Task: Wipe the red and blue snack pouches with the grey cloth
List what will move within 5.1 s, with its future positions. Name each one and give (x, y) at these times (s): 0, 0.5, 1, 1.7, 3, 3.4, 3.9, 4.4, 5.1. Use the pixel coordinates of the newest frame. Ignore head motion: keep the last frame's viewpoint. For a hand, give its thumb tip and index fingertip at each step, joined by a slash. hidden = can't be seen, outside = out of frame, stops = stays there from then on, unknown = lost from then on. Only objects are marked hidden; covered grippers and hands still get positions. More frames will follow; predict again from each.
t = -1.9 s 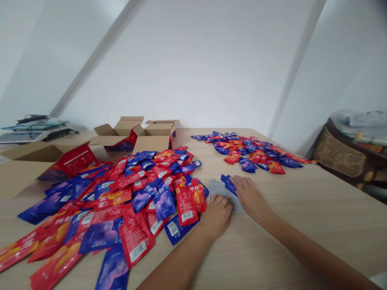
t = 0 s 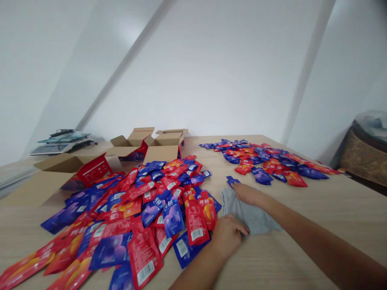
grey cloth: (249, 213) (251, 213) (251, 214) (252, 217) (249, 207) (246, 214) (254, 207) (247, 212) (249, 205)
blue snack pouch: (234, 184) (208, 164) (153, 187) stops
blue snack pouch: (262, 176) (260, 175) (258, 173) (242, 205) (235, 200) (248, 196) (235, 203) (236, 181) (244, 214)
left hand: (235, 232)/(251, 236) (235, 233)/(251, 237) (235, 232)/(251, 236) (231, 222)/(243, 217) (240, 222)/(234, 207) (240, 222)/(233, 208) (243, 224)/(233, 206) stops
right hand: (236, 193)/(229, 186) (220, 161)/(218, 155) (258, 180)/(260, 171) (252, 201)/(250, 201) (241, 206)/(232, 192) (252, 204)/(246, 197) (244, 219)/(233, 204) (235, 189)/(231, 181) (248, 212)/(241, 201)

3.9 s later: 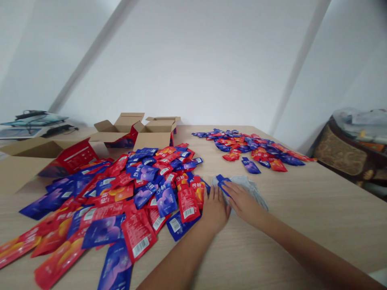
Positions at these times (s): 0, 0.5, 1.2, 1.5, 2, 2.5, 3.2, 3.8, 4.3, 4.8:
grey cloth: (242, 189) (235, 194) (237, 188) (232, 189) (237, 188) (238, 195) (236, 191) (235, 190) (231, 188) (238, 189)
blue snack pouch: (225, 186) (226, 168) (232, 196) (232, 191) (230, 191) (220, 175) (180, 160) stops
blue snack pouch: (251, 166) (251, 166) (251, 166) (251, 166) (251, 166) (251, 166) (250, 163) (229, 183) (236, 175) (253, 165)
right hand: (232, 199)/(223, 187) (225, 174)/(222, 168) (236, 194)/(231, 184) (233, 188)/(228, 181) (230, 190)/(227, 180) (222, 170)/(220, 161) (255, 172)/(255, 165) (240, 174)/(239, 184) (233, 184)/(230, 177) (254, 171)/(252, 163)

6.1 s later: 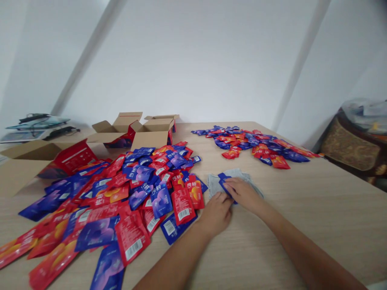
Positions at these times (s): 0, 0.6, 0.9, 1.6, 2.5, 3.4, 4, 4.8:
grey cloth: (234, 180) (227, 189) (227, 190) (229, 190) (230, 192) (238, 184) (232, 191) (231, 191)
blue snack pouch: (227, 184) (222, 168) (221, 166) (226, 166) (177, 180) stops
red snack pouch: (231, 154) (231, 154) (231, 154) (231, 154) (229, 155) (223, 185) (238, 177) (239, 179)
left hand: (230, 212)/(238, 204) (227, 212)/(239, 210) (227, 212)/(240, 210) (227, 211)/(239, 210) (226, 213)/(237, 210) (226, 204)/(221, 188) (229, 206)/(222, 191) (227, 205)/(222, 192)
right hand: (227, 188)/(222, 184) (226, 170)/(222, 163) (228, 173)/(219, 164) (229, 174)/(223, 168) (221, 157)/(223, 150) (229, 192)/(219, 184) (241, 186)/(233, 177) (242, 187)/(234, 178)

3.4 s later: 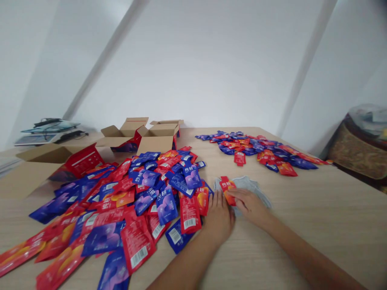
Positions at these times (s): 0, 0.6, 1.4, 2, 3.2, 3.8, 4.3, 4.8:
grey cloth: (244, 191) (238, 198) (237, 197) (246, 189) (235, 195) (231, 192) (232, 192) (241, 196)
red snack pouch: (229, 191) (244, 183) (245, 185) (230, 189) (251, 183) (245, 189) (239, 192) (227, 164)
left hand: (232, 211)/(226, 194) (236, 213)/(227, 197) (234, 212)/(227, 198) (232, 214)/(234, 202) (231, 215)/(236, 208) (246, 225)/(251, 213) (247, 225)/(252, 215) (246, 227)/(252, 217)
right hand: (236, 198)/(225, 190) (247, 192)/(239, 183) (248, 193)/(239, 184) (235, 199)/(228, 190) (247, 194)/(239, 184) (250, 202)/(244, 190) (253, 206)/(241, 199) (221, 161)/(222, 158)

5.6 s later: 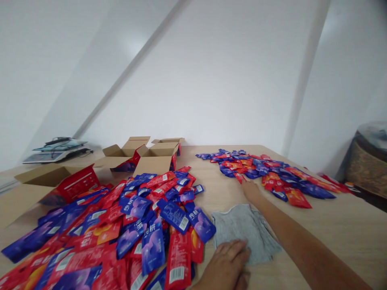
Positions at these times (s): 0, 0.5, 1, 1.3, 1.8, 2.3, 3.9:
grey cloth: (244, 233) (240, 227) (233, 227) (239, 229) (247, 224) (238, 232) (245, 233)
red snack pouch: (241, 178) (265, 209) (247, 225) (255, 225) (236, 226) (240, 213) (234, 227)
left hand: (248, 282)/(252, 255) (245, 261)/(247, 248) (241, 254)/(233, 230) (241, 254)/(232, 231) (242, 255)/(231, 230) (241, 260)/(240, 241) (234, 261)/(249, 264)
right hand: (246, 185)/(243, 184) (255, 189)/(254, 189) (245, 213)/(239, 200) (252, 209)/(250, 193) (236, 225)/(236, 208) (244, 216)/(241, 200) (247, 227)/(255, 251)

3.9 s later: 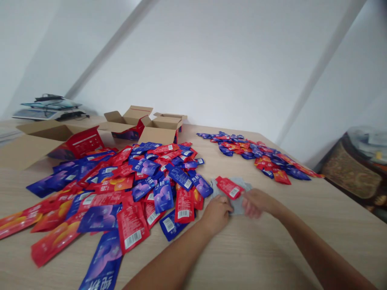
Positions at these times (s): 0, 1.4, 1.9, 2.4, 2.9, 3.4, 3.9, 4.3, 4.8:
grey cloth: (233, 197) (233, 201) (229, 200) (233, 202) (233, 192) (230, 194) (239, 192) (230, 194) (240, 191)
red snack pouch: (230, 188) (188, 150) (195, 189) stops
blue snack pouch: hidden hidden (222, 145) (242, 146) (232, 186) (244, 178) (225, 186) (245, 180) (226, 186)
right hand: (239, 190)/(242, 206) (209, 145)/(209, 143) (221, 152)/(221, 146) (246, 152)/(241, 146) (234, 191)/(229, 182) (247, 187)/(238, 179) (228, 190)/(224, 180) (249, 188)/(241, 177) (232, 197)/(223, 188)

